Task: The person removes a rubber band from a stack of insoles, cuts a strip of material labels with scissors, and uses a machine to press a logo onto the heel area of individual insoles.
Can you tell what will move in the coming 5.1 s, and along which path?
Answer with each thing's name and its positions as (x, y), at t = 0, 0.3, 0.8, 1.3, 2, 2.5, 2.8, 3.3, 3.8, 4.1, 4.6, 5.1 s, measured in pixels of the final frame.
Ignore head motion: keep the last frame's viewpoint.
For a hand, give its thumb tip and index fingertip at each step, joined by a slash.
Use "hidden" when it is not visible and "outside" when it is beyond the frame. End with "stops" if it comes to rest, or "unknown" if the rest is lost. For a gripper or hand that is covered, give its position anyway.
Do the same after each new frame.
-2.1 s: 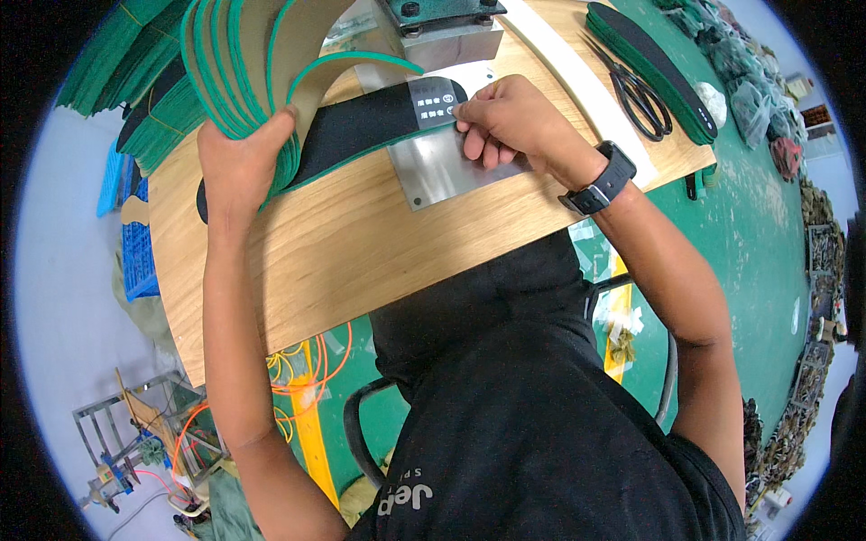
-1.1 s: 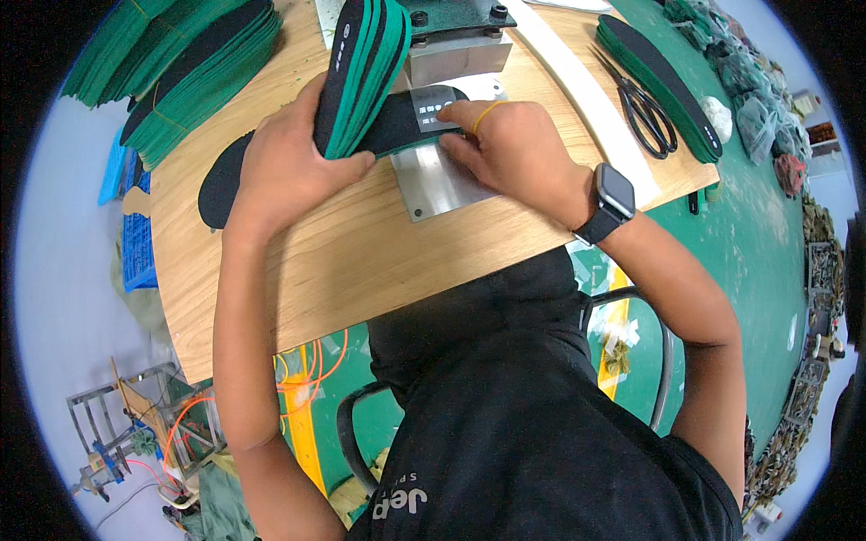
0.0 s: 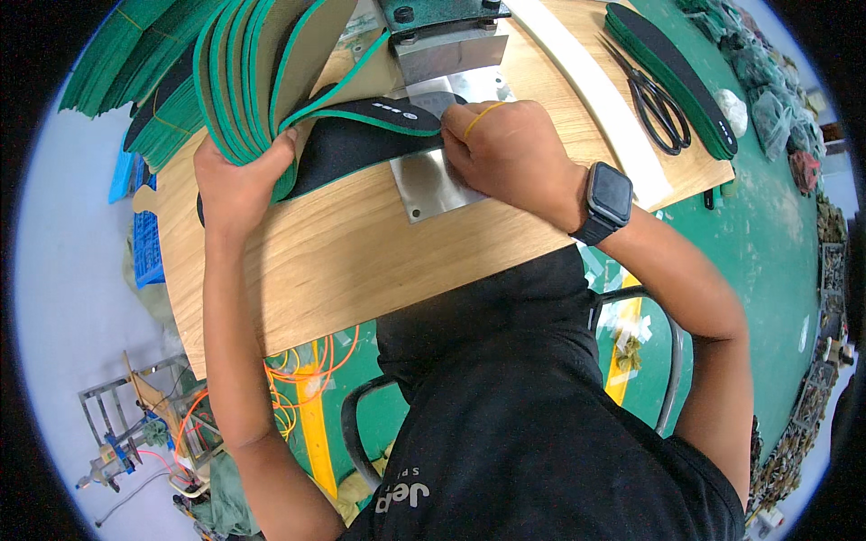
stack of black and green insoles with logos: (281, 142) (263, 146) (269, 146) (265, 148) (295, 137) (297, 203) (292, 226) (260, 245) (300, 359) (220, 357) (197, 235) (205, 249)
stack of black and green insoles with logos: (674, 77) (674, 77) (674, 77) (674, 77) (674, 77) (669, 75) (674, 84) (676, 60) (535, 163) (274, 299) (250, 260) (254, 276)
yellow rubber band: (479, 119) (475, 123) (471, 119) (553, 166) hidden hidden hidden hidden hidden hidden (243, 175) (232, 193)
left hand: (288, 132)/(274, 116) (262, 120)/(246, 107) (275, 119)/(261, 104) (268, 118)/(256, 106) (309, 142)/(288, 99) (279, 218)/(264, 179) (273, 264)/(261, 206) (247, 296)/(202, 234) (219, 363)/(212, 390) (238, 337)/(223, 344) (141, 324)/(130, 268) (230, 336)/(161, 255)
right hand: (450, 132)/(459, 128) (445, 144)/(452, 130) (450, 136)/(449, 114) (499, 175)/(480, 137) (699, 64)/(705, 28) (665, 87)/(666, 66) (677, 85)/(673, 76) (685, 72)/(702, 63) unknown

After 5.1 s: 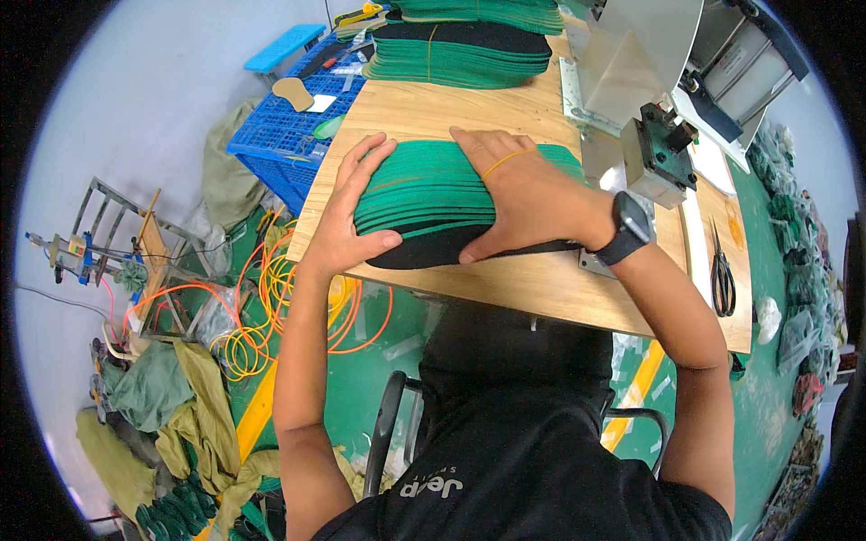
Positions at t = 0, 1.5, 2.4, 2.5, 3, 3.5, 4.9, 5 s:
stack of black and green insoles with logos: (447, 173) (671, 423) (704, 330) (695, 331) (700, 369) (693, 328) (812, 362) (812, 362)
stack of black and green insoles with logos: (447, 223) (577, 437) (663, 359) (655, 360) (650, 420) (656, 361) (820, 368) (820, 368)
yellow rubber band: (505, 161) (657, 359) (692, 385) (683, 384) (670, 380) (698, 414) hidden hidden
left hand: (408, 247)/(386, 141) (640, 305)/(639, 308) (646, 388)/(650, 386) (635, 391)/(631, 386) (602, 400)/(605, 392) (658, 433)/(668, 429) (636, 432)/(626, 416) (634, 428)/(627, 417)
right hand: (472, 231)/(461, 137) (628, 491)/(668, 397) (660, 404)/(719, 346) (652, 406)/(712, 346) (655, 454)/(723, 377) (660, 393)/(700, 344) (822, 364)/(819, 346) (832, 358)/(828, 333)

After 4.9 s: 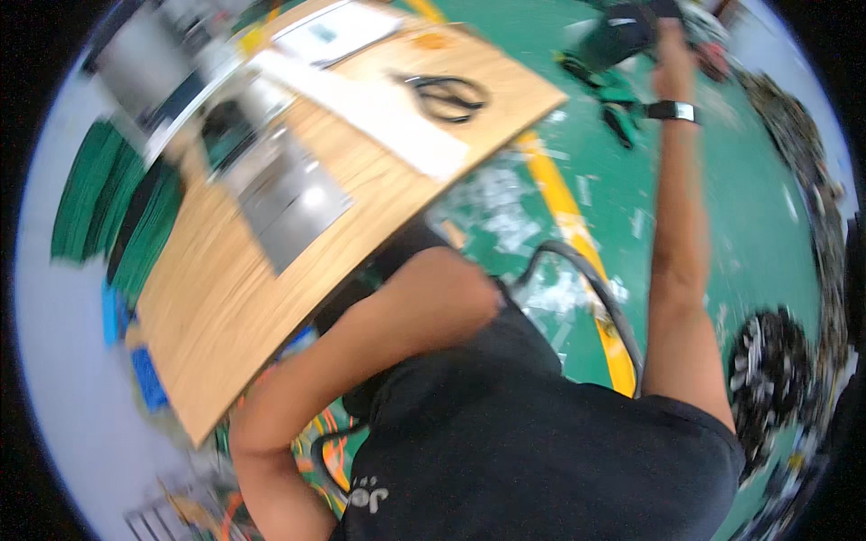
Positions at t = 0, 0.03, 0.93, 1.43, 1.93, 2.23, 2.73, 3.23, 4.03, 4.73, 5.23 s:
stack of black-topped green insoles: (138, 223) (138, 223) (138, 223) (146, 225) (196, 266) (213, 268) (215, 299) (212, 297) (258, 295) (262, 311) (285, 301)
stack of tan-backed green insoles: (157, 234) (157, 234) (157, 234) (163, 241) (173, 259) (193, 286) (193, 330) (188, 337) (154, 285) (151, 292) (151, 292)
left hand: (483, 325)/(455, 324) (483, 321)/(465, 320) (469, 316)/(466, 313) (107, 275)/(103, 289) (124, 324)/(119, 313) (184, 331)/(163, 308) (185, 337)/(151, 318) (186, 340)/(149, 316) (141, 285)/(137, 262) (218, 370)/(181, 332) (244, 366)/(196, 311)
right hand: (634, 23)/(611, 16) (628, 2)/outside (328, 473)/(282, 433) (362, 268)/(375, 284) (249, 296)/(230, 257) (186, 320)/(192, 275) (210, 359)/(197, 296) (215, 346)/(198, 301) (278, 293)/(250, 254) (263, 329)/(238, 299) (322, 275)/(281, 233)

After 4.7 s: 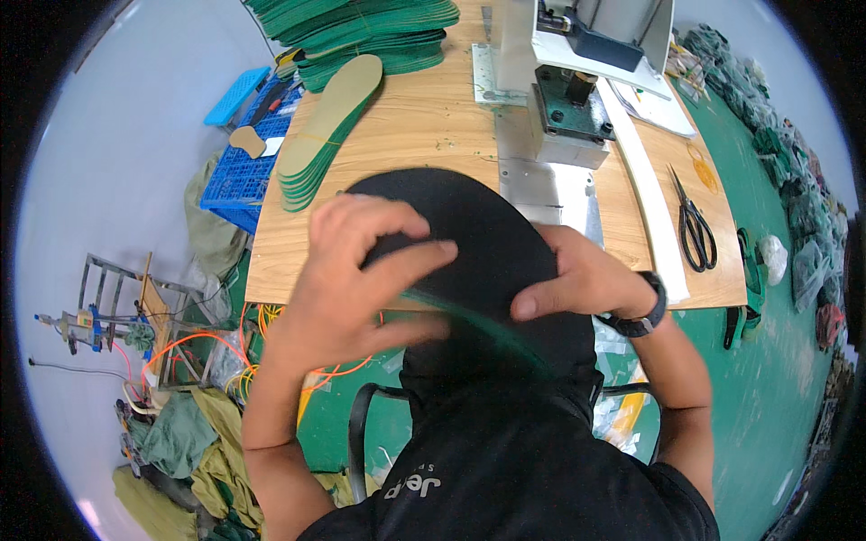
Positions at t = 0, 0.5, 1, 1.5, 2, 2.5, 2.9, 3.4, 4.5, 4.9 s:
stack of black-topped green insoles: (467, 264) (473, 255) (494, 247) (501, 244) (519, 230) (512, 225) (507, 230) (485, 180) stops
left hand: (423, 304)/(439, 243) (402, 292)/(403, 204) (409, 275)/(386, 215) (403, 233)/(386, 183) (374, 178)/(410, 175) (423, 263)/(411, 185) (417, 270)/(397, 162) (405, 209)/(387, 126) (365, 217)/(383, 205) (502, 236)/(514, 218)
right hand: (511, 309)/(483, 247) (549, 286)/(551, 223) (548, 284)/(564, 218) (571, 257)/(587, 208) (606, 213)/(590, 201) (578, 259)/(601, 207) (580, 274)/(611, 213) (553, 196)/(579, 155) (628, 147)/(643, 155) (652, 148)/(656, 155)

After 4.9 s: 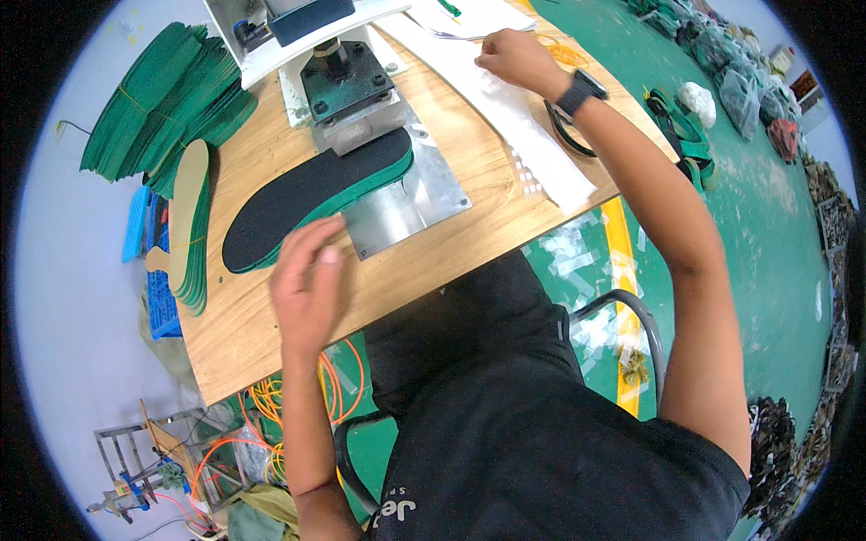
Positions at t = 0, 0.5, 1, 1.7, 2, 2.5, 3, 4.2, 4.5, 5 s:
black scissors: (566, 130) (566, 130) (566, 130) (574, 170) (517, 253) (498, 270) (497, 273) (507, 297) (536, 303) (561, 101)
long clear strip of logo labels: (498, 115) (449, 275) (392, 292) (383, 288) (385, 283) (389, 283) (402, 286) (420, 308) (432, 312) (501, 272)
left hand: (333, 250)/(338, 226) (326, 218)/(359, 159) (292, 220)/(322, 201) (350, 226)/(362, 230) (366, 233)/(380, 236) (378, 238)/(392, 253) (389, 245)/(401, 253) (410, 274)/(419, 288) (419, 272)/(427, 287) (513, 332)/(514, 322)
right hand: (477, 62)/(488, 65) (530, 326)/(541, 314) (587, 176)/(589, 156) (602, 220)/(568, 157) (555, 341)/(499, 236) (547, 352)/(475, 254) (542, 357)/(470, 258) (529, 362)/(484, 272) (537, 332)/(519, 258) (564, 106)/(574, 86)

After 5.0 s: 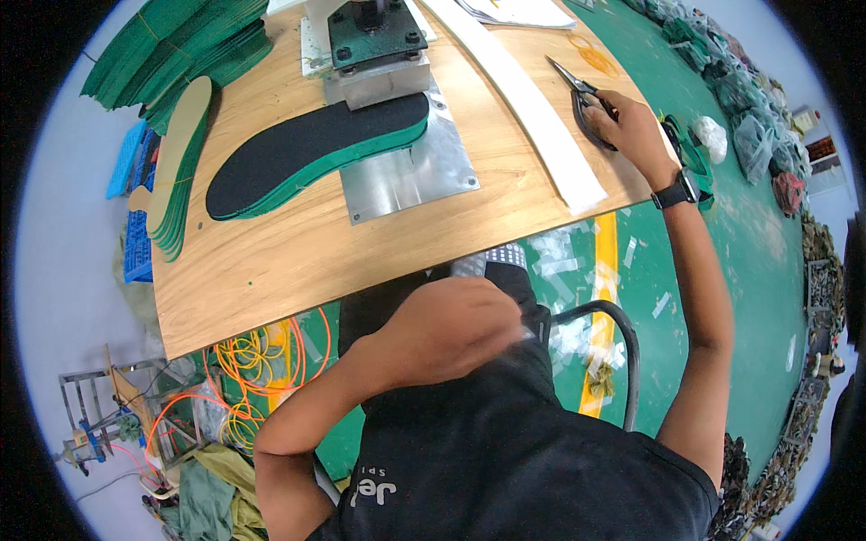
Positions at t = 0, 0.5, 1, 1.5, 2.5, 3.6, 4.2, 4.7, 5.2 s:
long clear strip of logo labels: (503, 264) (392, 245) (410, 185) (413, 177) (415, 179) (415, 185) (424, 176) (420, 182) (418, 191)
left hand: (505, 328)/(508, 318) (363, 219)/(378, 215) (331, 144)/(311, 94) (341, 158)/(323, 107) (339, 157)/(320, 125) (290, 141)/(293, 134) (333, 158)/(320, 106) (293, 115)/(297, 111) (289, 105)/(292, 113)
right hand: (592, 111)/(606, 94) (391, 255)/(403, 250) (411, 146)/(405, 172) (407, 128)/(402, 150) (408, 139)/(405, 164) (410, 138)/(407, 161) (431, 127)/(421, 149) (413, 134)/(413, 161) (404, 131)/(402, 155)

